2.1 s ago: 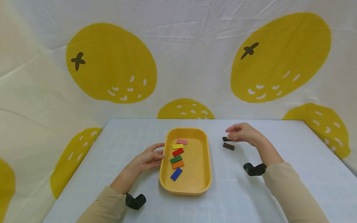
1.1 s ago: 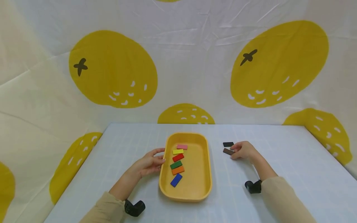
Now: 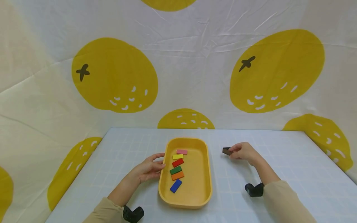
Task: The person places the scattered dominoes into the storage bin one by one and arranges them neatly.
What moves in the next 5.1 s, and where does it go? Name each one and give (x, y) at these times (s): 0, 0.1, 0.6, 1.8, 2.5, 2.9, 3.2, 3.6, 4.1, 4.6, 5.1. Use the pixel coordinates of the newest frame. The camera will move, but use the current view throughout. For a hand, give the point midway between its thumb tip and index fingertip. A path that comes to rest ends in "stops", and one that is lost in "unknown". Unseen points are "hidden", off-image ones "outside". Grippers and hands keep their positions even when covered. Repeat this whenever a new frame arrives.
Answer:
brown domino: (227, 152) (226, 151) (220, 146) (197, 142) (188, 146) (187, 150) (187, 151) (186, 152) (191, 158) stops
right hand: (230, 156) (229, 155) (222, 149) (199, 145) (191, 149) (190, 153) (189, 154) (189, 155) (189, 154) (197, 144) (214, 144)

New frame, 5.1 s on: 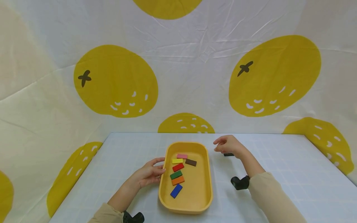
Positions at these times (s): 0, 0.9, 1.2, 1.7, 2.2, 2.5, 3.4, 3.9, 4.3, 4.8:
black domino: (229, 154) (229, 154) (229, 154) (227, 153) (226, 151) (225, 149) (212, 144) (201, 151) (196, 158) (193, 170)
right hand: (214, 148) (234, 154) (234, 154) (231, 156) (230, 155) (228, 152) (215, 146) (205, 153) (199, 160) (196, 170)

